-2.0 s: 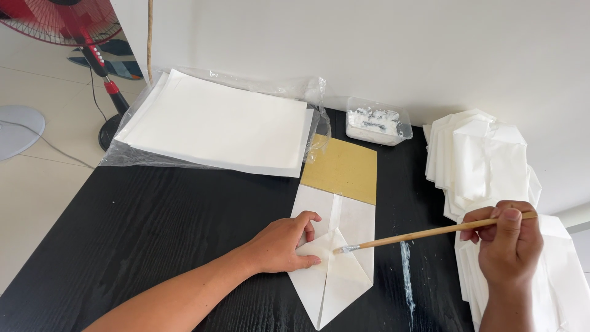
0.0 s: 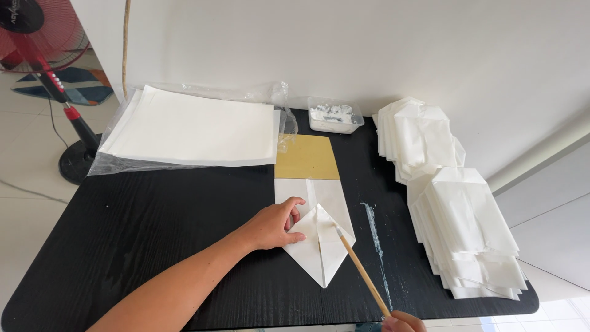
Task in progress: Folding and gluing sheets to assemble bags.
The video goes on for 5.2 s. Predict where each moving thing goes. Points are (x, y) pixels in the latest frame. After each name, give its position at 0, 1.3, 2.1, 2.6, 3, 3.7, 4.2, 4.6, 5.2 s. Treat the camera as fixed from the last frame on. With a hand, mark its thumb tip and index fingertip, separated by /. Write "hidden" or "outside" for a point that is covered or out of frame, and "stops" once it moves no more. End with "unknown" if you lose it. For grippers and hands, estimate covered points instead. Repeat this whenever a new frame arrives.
wooden glue brush: (367, 279) (379, 275) (379, 183) (389, 187) (379, 182) (383, 183) (404, 163) (366, 122) (365, 126)
left hand: (303, 240)/(304, 204) (304, 245)/(298, 193) (300, 244)/(297, 201) (303, 244)/(300, 198) (303, 244)/(300, 198) (304, 244)/(301, 197) (305, 244)/(302, 198) (304, 244)/(303, 200) (297, 234)/(294, 195)
right hand: (377, 331)/(379, 318) (427, 307)/(402, 310) (435, 148)/(414, 163) (445, 153)/(429, 174) (434, 155)/(418, 172) (439, 156)/(422, 176) (467, 157)/(442, 171) (393, 127)/(384, 127) (370, 191)/(382, 181)

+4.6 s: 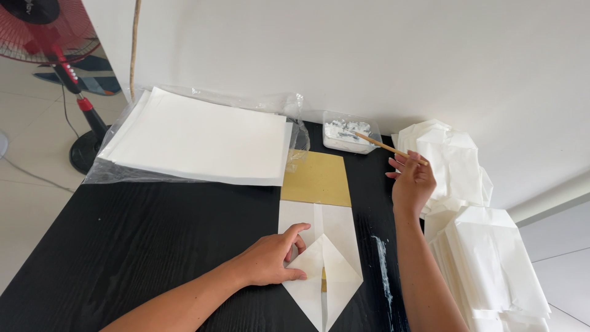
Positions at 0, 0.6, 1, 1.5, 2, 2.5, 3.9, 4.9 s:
left hand: (306, 279)/(309, 226) (299, 267)/(300, 220) (303, 259)/(305, 218) (305, 257)/(309, 223) (312, 273)/(313, 260) (318, 291)/(323, 264) (320, 285)/(318, 267) outside/(318, 278)
right hand: (417, 156)/(407, 154) (384, 223)/(397, 212) (335, 264)/(331, 244) (332, 262)/(331, 251) (337, 264)/(332, 262) (330, 256)/(337, 249) (306, 297)/(316, 231) outside/(326, 283)

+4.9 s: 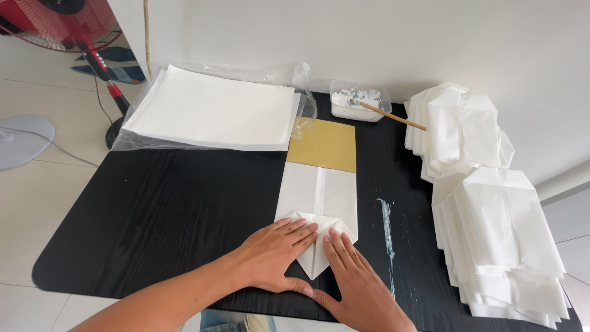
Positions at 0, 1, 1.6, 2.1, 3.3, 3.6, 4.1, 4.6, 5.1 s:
wooden glue brush: (391, 115) (391, 115) (391, 115) (391, 115) (399, 112) (403, 108) (384, 113) (402, 112) (438, 131)
white paper bag being folded: (317, 219) (307, 264) (306, 257) (307, 254) (322, 215) (323, 211) (323, 210) (320, 203) (320, 214)
yellow cardboard template: (323, 145) (315, 173) (315, 170) (321, 157) stops
left hand: (313, 295)/(319, 233) (283, 316)/(293, 309) (287, 301)/(296, 279) (302, 284)/(293, 235) (324, 248)/(317, 198) (325, 252)/(314, 237) (330, 256)/(303, 256) (328, 252)/(296, 248) (317, 270)/(317, 240)
right hand: (307, 290)/(325, 236) (319, 325)/(311, 312) (319, 307)/(325, 291) (311, 285)/(328, 269) (423, 115)/(423, 114) (428, 113)/(422, 109) (405, 120)/(400, 115) (431, 113)/(425, 113) (499, 118)/(490, 120)

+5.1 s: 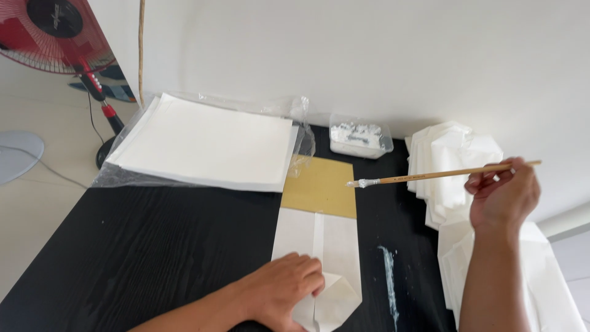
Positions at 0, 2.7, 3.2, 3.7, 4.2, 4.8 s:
wooden glue brush: (444, 173) hidden hidden (445, 323) (402, 273) (400, 273)
left hand: outside/(313, 297) outside/(340, 275) stops

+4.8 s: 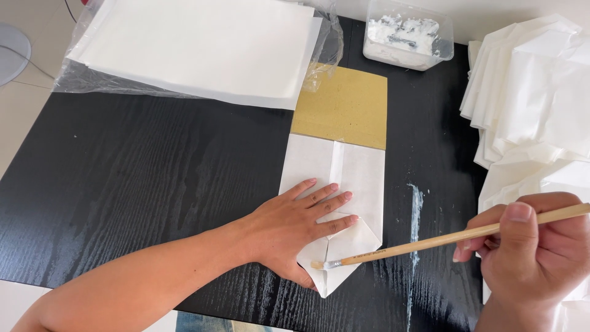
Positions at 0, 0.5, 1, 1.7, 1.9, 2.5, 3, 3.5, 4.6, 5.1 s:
wooden glue brush: (456, 238) (464, 237) (482, 255) (419, 260) (379, 260) (349, 257) (422, 258) (472, 304) outside outside
left hand: (314, 292)/(355, 218) (314, 293)/(355, 217) (317, 293)/(354, 218) (316, 294)/(352, 218) (315, 294)/(350, 218) (315, 289)/(352, 219) (309, 295)/(350, 217) (308, 296)/(355, 235) (310, 300)/(352, 224) (313, 302)/(353, 224)
right hand: (525, 199)/(509, 213) (559, 199)/(539, 210) outside/(563, 262) (473, 219)/(450, 235) (421, 223)/(410, 238) (395, 218)/(386, 234) (512, 236)/(481, 245) outside/(551, 323) outside outside

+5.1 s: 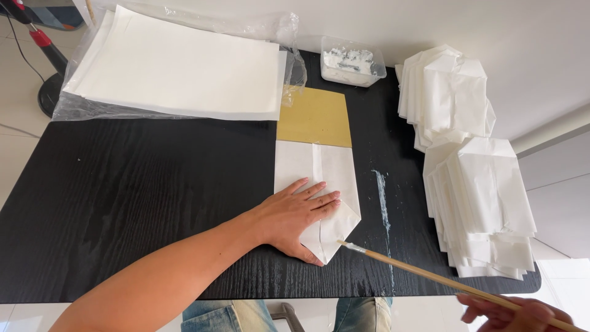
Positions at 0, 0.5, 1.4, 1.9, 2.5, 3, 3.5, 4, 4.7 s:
wooden glue brush: (456, 285) (440, 308) (380, 300) (390, 301) (405, 303) (402, 314) (404, 309) (492, 205) (378, 55)
left hand: (321, 267)/(341, 203) (322, 269)/(340, 203) (325, 272)/(337, 204) (328, 272)/(338, 204) (320, 275)/(339, 201) (321, 276)/(339, 202) (323, 266)/(339, 203) (327, 256)/(338, 199) (324, 246)/(331, 211)
right hand: (503, 320)/(473, 307) (516, 316)/(487, 322) outside unknown

